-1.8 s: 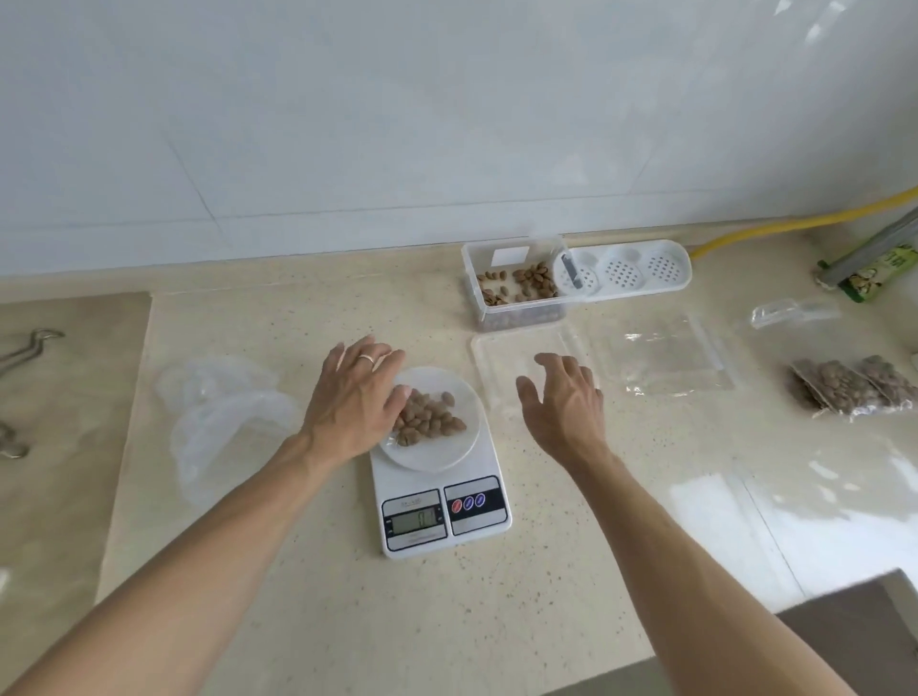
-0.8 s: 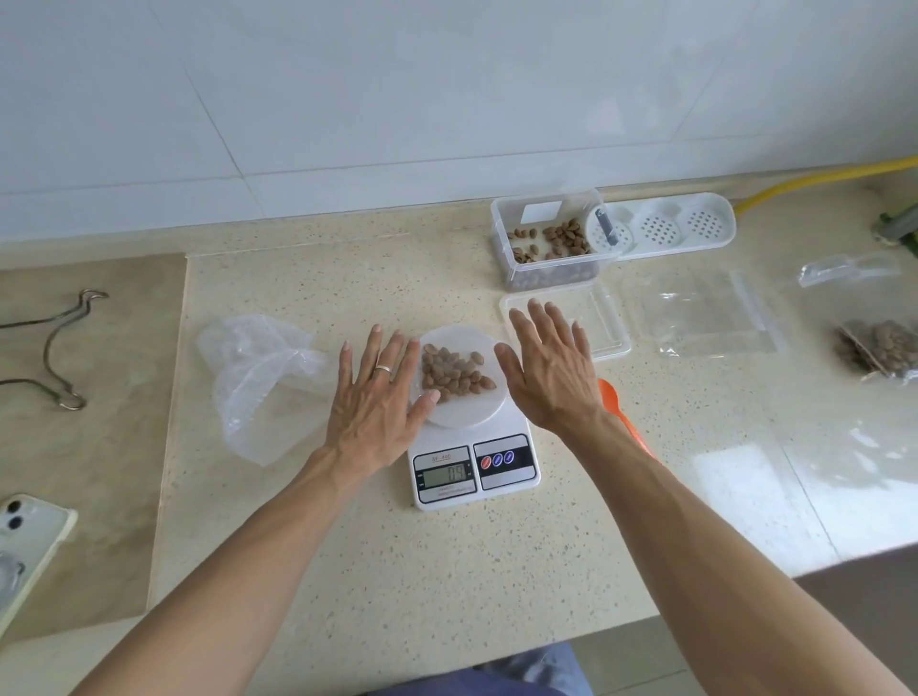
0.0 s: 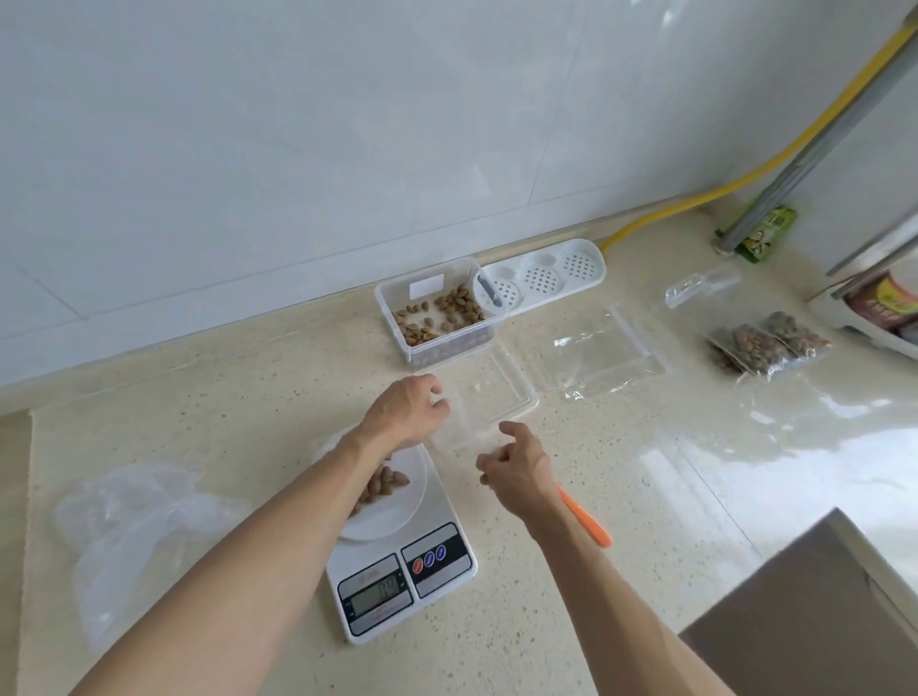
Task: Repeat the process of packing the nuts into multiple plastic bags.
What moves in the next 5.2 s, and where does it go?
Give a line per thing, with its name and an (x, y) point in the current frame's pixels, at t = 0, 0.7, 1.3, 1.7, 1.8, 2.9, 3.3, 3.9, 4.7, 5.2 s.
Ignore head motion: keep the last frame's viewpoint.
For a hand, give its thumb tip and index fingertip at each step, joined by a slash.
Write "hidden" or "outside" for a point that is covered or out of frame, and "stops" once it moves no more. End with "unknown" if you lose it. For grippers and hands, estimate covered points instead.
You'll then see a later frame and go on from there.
clear zip bag of nuts: (423, 459) (439, 380) (453, 391) (450, 423) (453, 415) (726, 299) (730, 318) (716, 326) (727, 325) (727, 325)
clear zip bag: (604, 353) (604, 353) (604, 353) (604, 353) (604, 353) (604, 353) (604, 353) (604, 353) (594, 353) (596, 336)
left hand: (446, 398)/(438, 385) (419, 319)/(418, 342) (443, 327)/(441, 351) (457, 333)/(466, 366) (465, 334)/(462, 370) (712, 244)/(719, 261) (700, 277)/(688, 293) (690, 290)/(673, 288) (583, 340)/(579, 303) (565, 317)/(571, 308)
right hand: (486, 461)/(501, 429) (482, 362)/(483, 387) (490, 358)/(491, 382) (485, 357)/(489, 376) (478, 355)/(482, 371) (747, 338)/(752, 339) (774, 319)/(788, 326) (765, 316)/(771, 311) (636, 343)/(643, 326) (648, 311)/(645, 313)

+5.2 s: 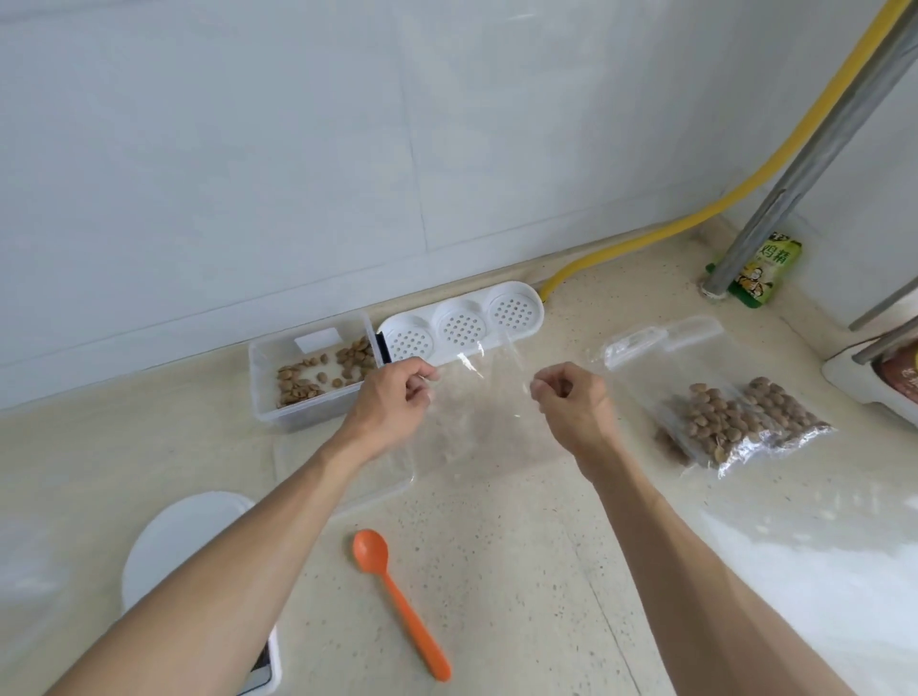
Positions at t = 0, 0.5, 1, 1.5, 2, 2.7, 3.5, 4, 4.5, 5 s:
clear zip bag: (480, 409) (207, 543) (194, 558) (177, 560) (177, 560) (177, 560) (177, 560) (228, 546) (219, 528) (196, 476)
orange plastic spoon: (399, 600) (399, 600) (399, 600) (399, 600) (399, 600) (399, 600) (382, 511) (280, 464) (246, 451) (273, 394)
left hand: (428, 389)/(438, 378) (154, 527)/(161, 511) (148, 524)/(143, 495) (118, 636)/(101, 591) outside/(122, 657) outside/(126, 652) (274, 570)/(264, 515) (183, 529)/(180, 489) (204, 455)/(219, 474) (110, 424)/(148, 472)
right hand: (539, 384)/(535, 386) (284, 538)/(279, 552) (271, 529)/(278, 533) (246, 583)/(278, 550) outside/(241, 642) outside/(259, 638) (385, 551)/(383, 543) (273, 519)/(273, 506) (248, 516)/(235, 520) (233, 456)/(228, 451)

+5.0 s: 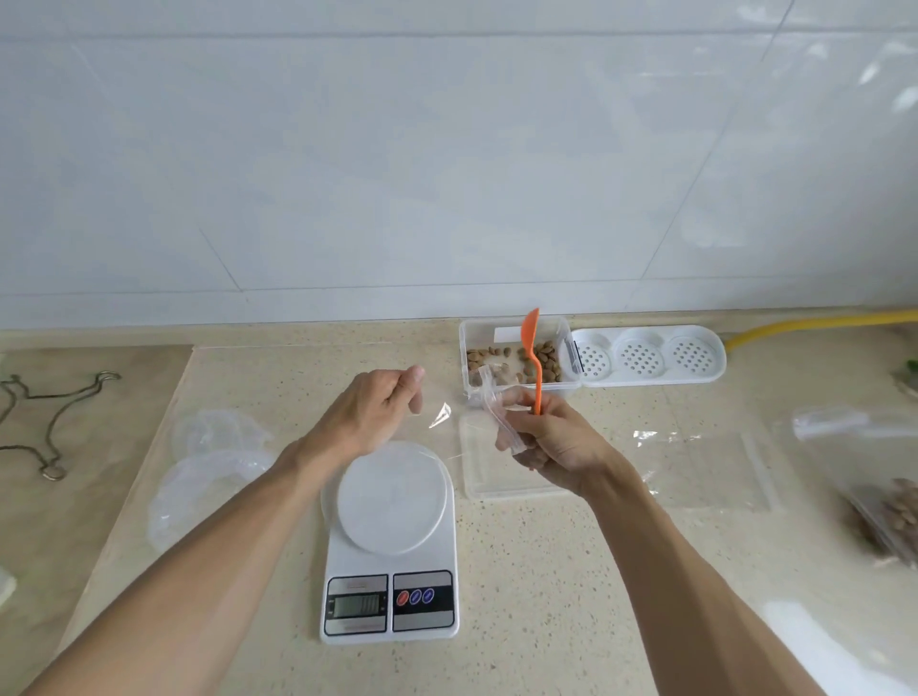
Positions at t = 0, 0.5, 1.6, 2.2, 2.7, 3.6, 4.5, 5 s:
clear zip bag: (445, 423) (466, 400) (434, 372) (442, 358) (488, 355) (461, 353) (462, 354) (467, 358)
orange plastic spoon: (538, 373) (506, 363) (524, 363) (534, 371) (517, 332) (563, 340) (554, 359) (518, 331)
left hand: (419, 361)/(414, 409) (473, 445)/(466, 349) (441, 394)/(436, 338) (448, 377)/(440, 320) (492, 366)/(479, 310) (474, 377)/(451, 307) (473, 379)/(453, 308) (481, 371)/(457, 310)
right hand: (492, 416)/(498, 411) (475, 404)/(471, 397) (544, 355)/(536, 352) (564, 368)/(567, 359) (536, 322)/(530, 314) (579, 324)/(572, 323) (580, 362)/(582, 352) (536, 318)/(527, 314)

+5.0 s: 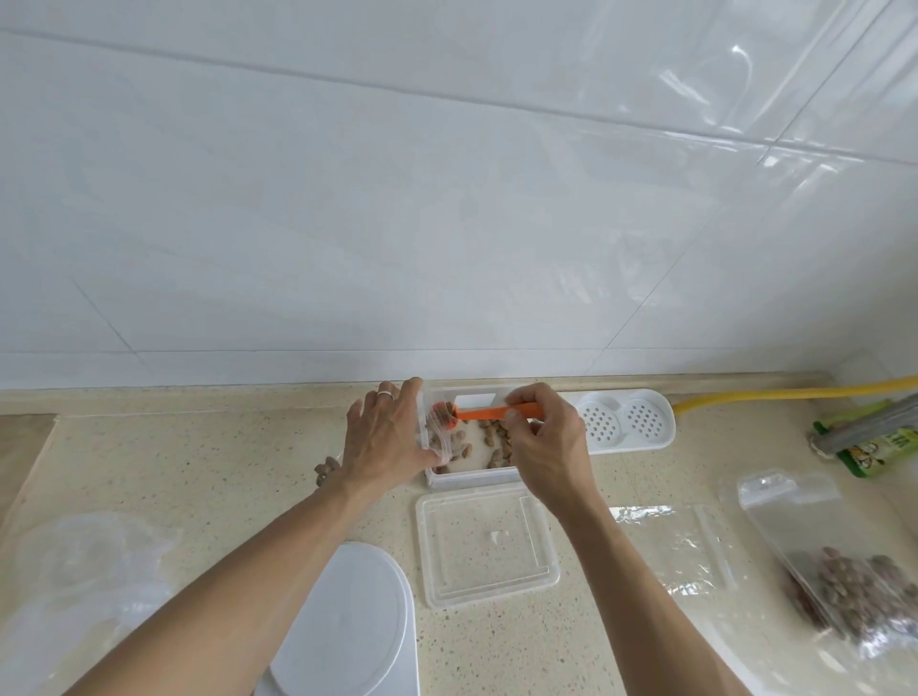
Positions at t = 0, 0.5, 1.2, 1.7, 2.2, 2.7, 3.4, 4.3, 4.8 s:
clear zip bag: (427, 433) (441, 427) (433, 422) (409, 430) (406, 426) (432, 420) (420, 424) (417, 430) (436, 424)
orange plastic spoon: (491, 413) (546, 415) (516, 401) (487, 449) (503, 449) (499, 412) (532, 418) (496, 456) (525, 408)
left hand: (445, 453)/(418, 380) (460, 448)/(440, 381) (451, 441)/(430, 383) (435, 447)/(406, 390) (404, 447)/(403, 388) (444, 435)/(431, 380) (435, 450)/(410, 382) (427, 458)/(408, 387) (443, 446)/(427, 382)
right hand: (516, 408)/(507, 403) (579, 438)/(585, 425) (547, 404)/(539, 401) (516, 453)/(503, 450) (538, 458)/(529, 447) (533, 410)/(517, 407) (566, 415)/(550, 414) (537, 462)/(524, 453) (572, 415)/(561, 406)

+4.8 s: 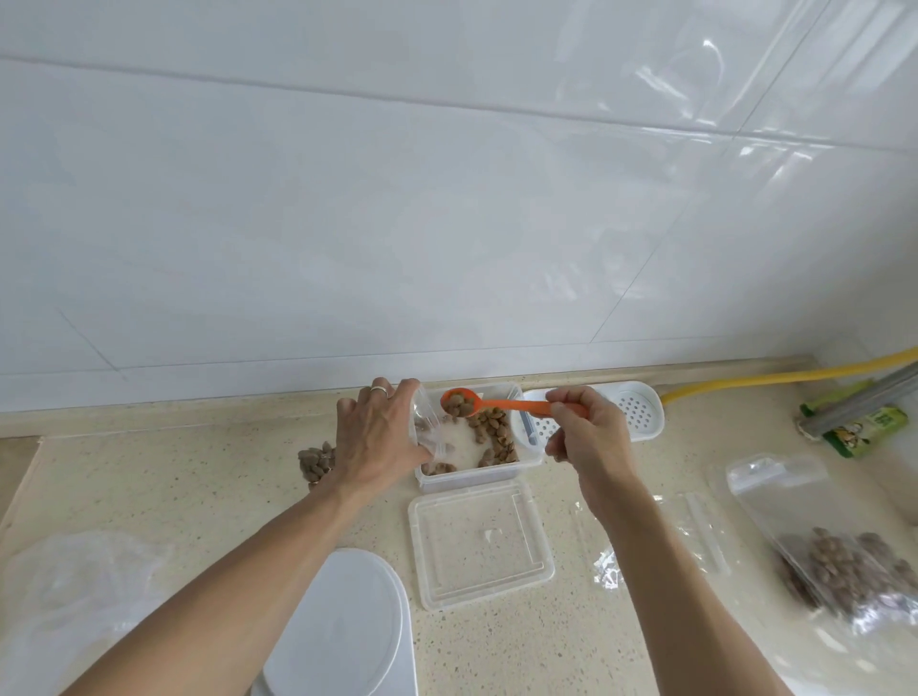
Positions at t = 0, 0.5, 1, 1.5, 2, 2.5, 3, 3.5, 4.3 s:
clear zip bag: (425, 426) (444, 414) (514, 515) (528, 661) (528, 651) (450, 623) (370, 607) (364, 595) (364, 595)
orange plastic spoon: (509, 405) (500, 402) (661, 503) outside outside stops
left hand: (432, 448)/(414, 385) (451, 439)/(419, 366) (570, 560)/(517, 451) outside/(545, 600) outside/(533, 581) (424, 649)/(420, 614) (342, 585)/(350, 568) (329, 593)/(338, 543) outside/(224, 680)
right hand: (557, 410)/(546, 401) (542, 399)/(524, 406) (710, 561)/(720, 545) outside (661, 667)/(619, 681) (511, 594)/(505, 611) (459, 591)/(451, 601) (471, 581)/(502, 550) (347, 695)/(380, 592)

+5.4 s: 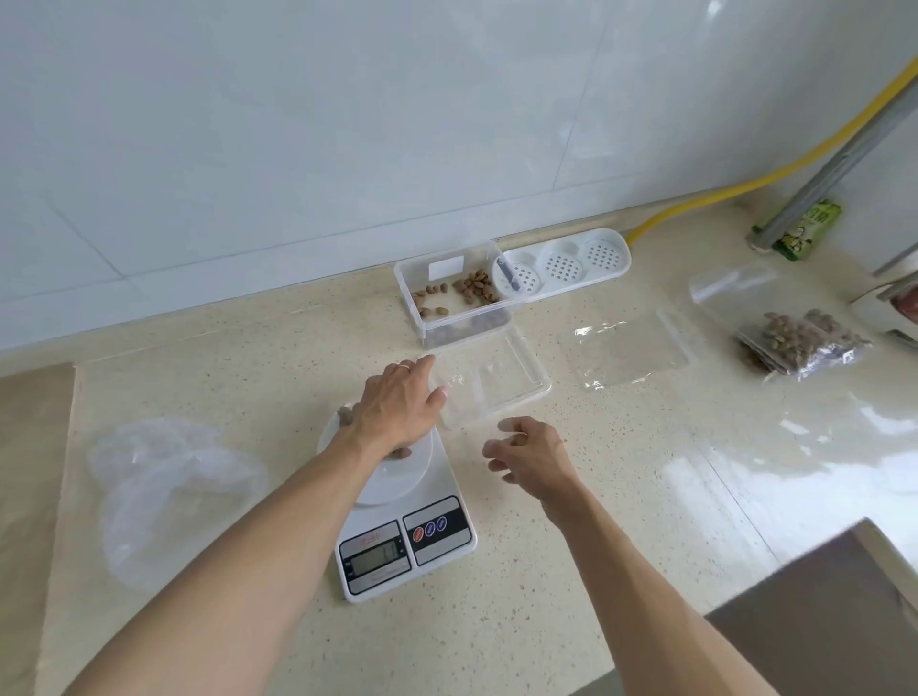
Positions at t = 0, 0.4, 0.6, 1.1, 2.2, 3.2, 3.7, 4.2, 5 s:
clear zip bag: (433, 416) (402, 422) (385, 426) (407, 399) (373, 419) (621, 366) (805, 291) (825, 293) (797, 284)
left hand: (442, 381)/(428, 355) (417, 343)/(410, 359) (376, 331)/(382, 355) (378, 331)/(386, 358) (390, 319)/(378, 345) (610, 280)/(618, 294) (775, 233)/(775, 247) (784, 254)/(764, 262) (727, 267)/(699, 255)
right hand: (488, 447)/(501, 429) (465, 396)/(464, 401) (445, 380)/(444, 392) (466, 345)/(467, 368) (417, 335)/(423, 346) (682, 284)/(658, 306) (814, 347)/(821, 333) (848, 308)/(857, 313) (800, 285)/(807, 282)

